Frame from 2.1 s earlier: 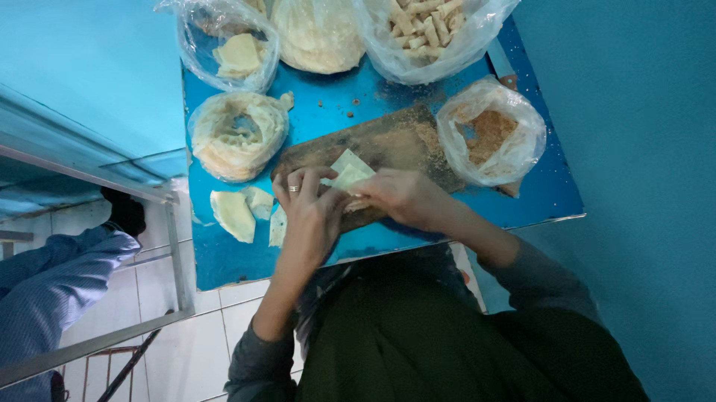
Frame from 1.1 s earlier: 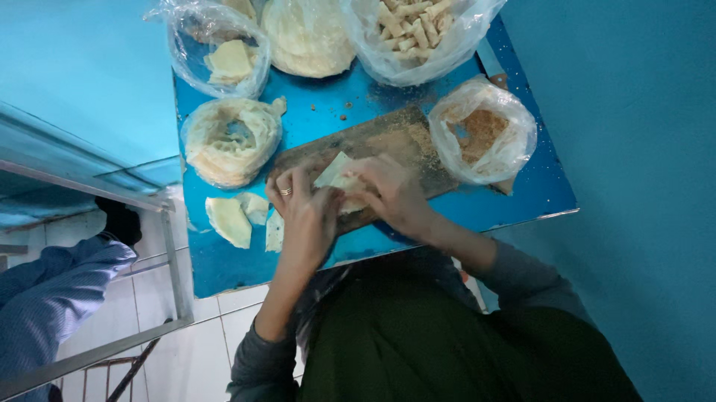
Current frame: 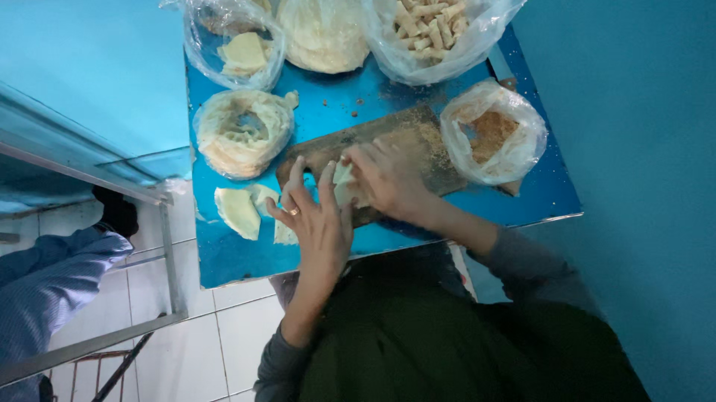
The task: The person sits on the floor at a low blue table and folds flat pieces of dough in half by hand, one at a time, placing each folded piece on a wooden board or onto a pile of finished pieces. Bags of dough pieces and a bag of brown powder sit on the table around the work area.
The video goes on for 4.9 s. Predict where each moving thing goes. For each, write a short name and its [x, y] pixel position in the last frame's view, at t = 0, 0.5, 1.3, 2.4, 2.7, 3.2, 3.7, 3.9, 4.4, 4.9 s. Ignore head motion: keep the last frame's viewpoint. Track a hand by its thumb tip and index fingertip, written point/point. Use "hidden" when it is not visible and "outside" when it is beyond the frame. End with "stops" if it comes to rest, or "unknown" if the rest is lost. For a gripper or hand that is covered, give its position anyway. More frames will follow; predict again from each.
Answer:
pale dough wrapper with filling: [345, 174] [346, 165] [351, 194] [384, 207] [386, 207] [386, 207] [379, 206] [379, 205] [379, 206] hidden
left hand: [350, 205]/[331, 164] [350, 203]/[336, 177] [357, 203]/[347, 178] [385, 213]/[382, 201] [387, 216]/[386, 201] [383, 218]/[380, 204] [374, 216]/[374, 203] [374, 215]/[374, 200] [386, 221]/[361, 187] [342, 195]/[326, 190]
right hand: [353, 177]/[349, 161] [355, 174]/[347, 156] [360, 202]/[363, 161] [401, 199]/[394, 168] [401, 204]/[399, 174] [411, 190]/[414, 160] [388, 211]/[399, 181] [392, 204]/[400, 173] [389, 200]/[388, 163] [519, 46]/[545, 8]

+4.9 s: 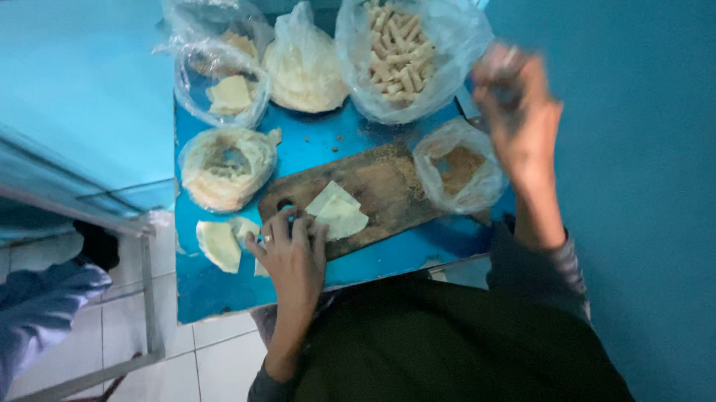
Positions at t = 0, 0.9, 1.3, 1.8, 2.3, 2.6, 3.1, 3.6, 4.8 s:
left hand: [323, 226]/[308, 221] [318, 226]/[306, 208] [317, 228]/[305, 210] [313, 235]/[313, 207] [309, 231]/[302, 211] [308, 234]/[298, 215] [310, 237]/[298, 222] [314, 237]/[306, 229] [330, 231]/[326, 218]
right hand: [479, 91]/[498, 60] [449, 168]/[473, 144] [342, 230]/[338, 218] [363, 221]/[365, 190] [461, 159]/[475, 131] [445, 185]/[440, 153] [429, 176]/[450, 150] [338, 229]/[337, 218] [352, 228]/[361, 198]

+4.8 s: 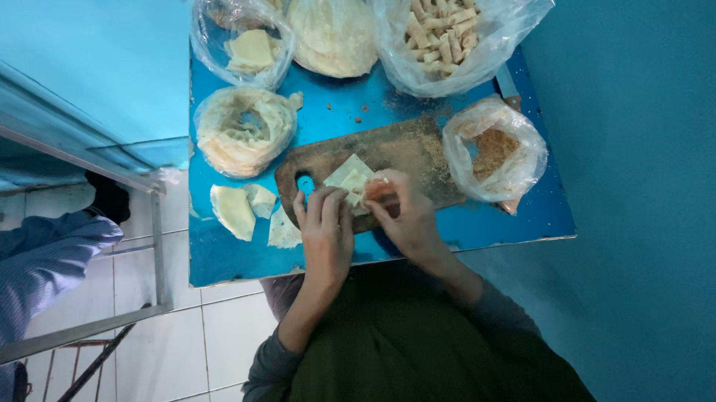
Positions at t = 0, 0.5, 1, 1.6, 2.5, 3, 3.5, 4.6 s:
thin pale dough wrapper: [355, 193] [353, 191] [352, 188] [354, 181] [352, 178] [349, 179] [349, 175] [355, 165]
left hand: [346, 206]/[343, 193] [342, 199]/[342, 193] [345, 194]/[339, 190] [344, 185]/[344, 166] [347, 184]/[345, 175] [337, 196]/[347, 175] [347, 197]/[348, 188] [342, 178]/[346, 171]
right hand: [369, 205]/[381, 175] [365, 209]/[363, 181] [363, 200]/[363, 185] [362, 188]/[362, 171] [360, 173]/[360, 154] [361, 180]/[361, 159] [361, 178]/[364, 158] [362, 170]/[367, 146]

